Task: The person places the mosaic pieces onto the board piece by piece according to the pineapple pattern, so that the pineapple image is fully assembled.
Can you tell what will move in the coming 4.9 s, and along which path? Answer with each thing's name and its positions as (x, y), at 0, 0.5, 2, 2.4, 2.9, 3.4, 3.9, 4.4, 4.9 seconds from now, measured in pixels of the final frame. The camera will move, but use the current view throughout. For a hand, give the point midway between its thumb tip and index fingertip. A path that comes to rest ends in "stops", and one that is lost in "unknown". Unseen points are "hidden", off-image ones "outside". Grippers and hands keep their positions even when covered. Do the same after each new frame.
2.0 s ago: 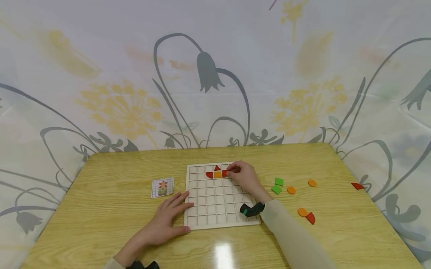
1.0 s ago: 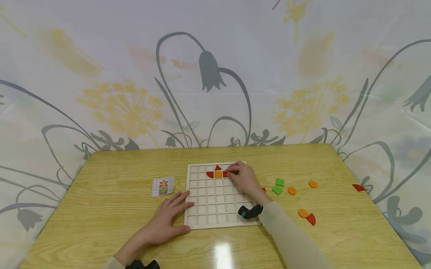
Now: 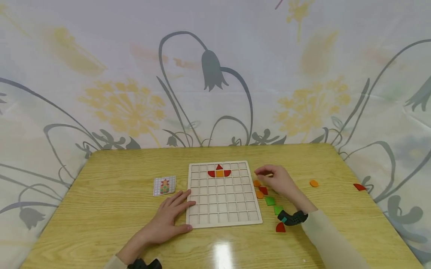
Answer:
red quarter-circle mosaic piece: (263, 191) (263, 190) (257, 181) (233, 180) (216, 179) (212, 181) stops
right hand: (257, 174) (263, 190) (259, 181) (236, 179) (220, 177) (216, 178) (215, 178) (215, 178) (219, 174)

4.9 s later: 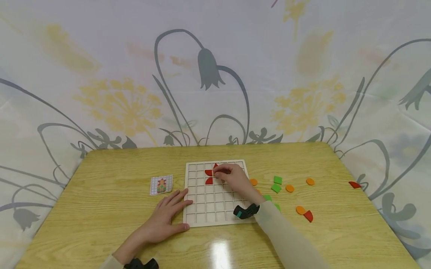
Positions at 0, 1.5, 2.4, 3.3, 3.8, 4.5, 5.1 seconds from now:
red quarter-circle mosaic piece: (354, 185) hidden (330, 182) (333, 181) (311, 178) (262, 173) (231, 175)
right hand: (216, 173) (340, 179) (329, 182) (331, 181) (312, 176) (264, 170) (233, 173)

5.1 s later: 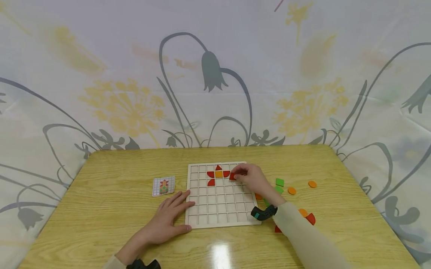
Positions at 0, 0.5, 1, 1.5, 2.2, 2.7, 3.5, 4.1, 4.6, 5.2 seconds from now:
right hand: (235, 174) (229, 179) (229, 179) (232, 175) (269, 172) (310, 175) (319, 184) (312, 185) (311, 183) (306, 180)

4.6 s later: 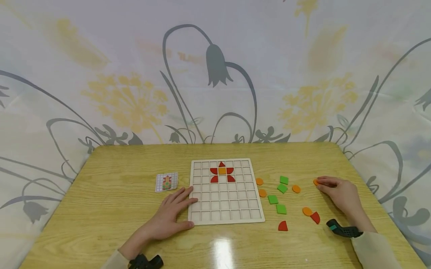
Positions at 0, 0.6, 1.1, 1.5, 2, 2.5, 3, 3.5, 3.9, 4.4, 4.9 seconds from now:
orange round mosaic piece: (317, 182) (316, 180) (290, 177) (265, 178) (241, 177) (226, 177) stops
right hand: (316, 181) (311, 178) (287, 176) (264, 178) (239, 177) (225, 177) (224, 177) (224, 177) (223, 178) (227, 172) (245, 167)

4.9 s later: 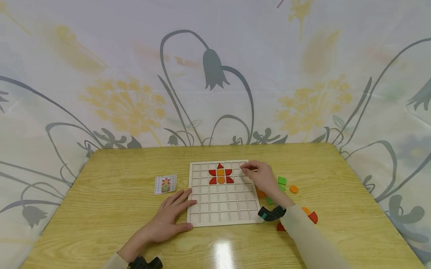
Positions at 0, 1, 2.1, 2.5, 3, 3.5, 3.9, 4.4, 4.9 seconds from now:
green square mosaic piece: (282, 180) (282, 180) (282, 180) (282, 180) (282, 179) (282, 180) (282, 180) (285, 175) (272, 173)
right hand: (243, 168) (284, 176) (282, 178) (282, 178) (281, 177) (281, 178) (281, 178) (286, 174) (273, 173)

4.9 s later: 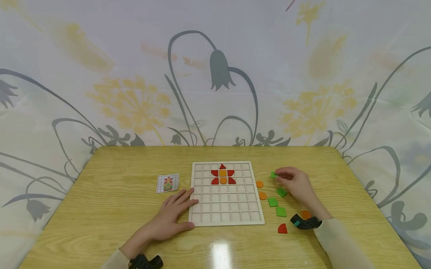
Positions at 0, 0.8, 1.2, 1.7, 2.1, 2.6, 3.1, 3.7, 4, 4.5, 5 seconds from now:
green square mosaic piece: (274, 176) (232, 186) (224, 188) stops
right hand: (276, 175) (234, 186) (226, 189) (226, 190) (227, 188) (237, 185) (258, 180) (260, 181) stops

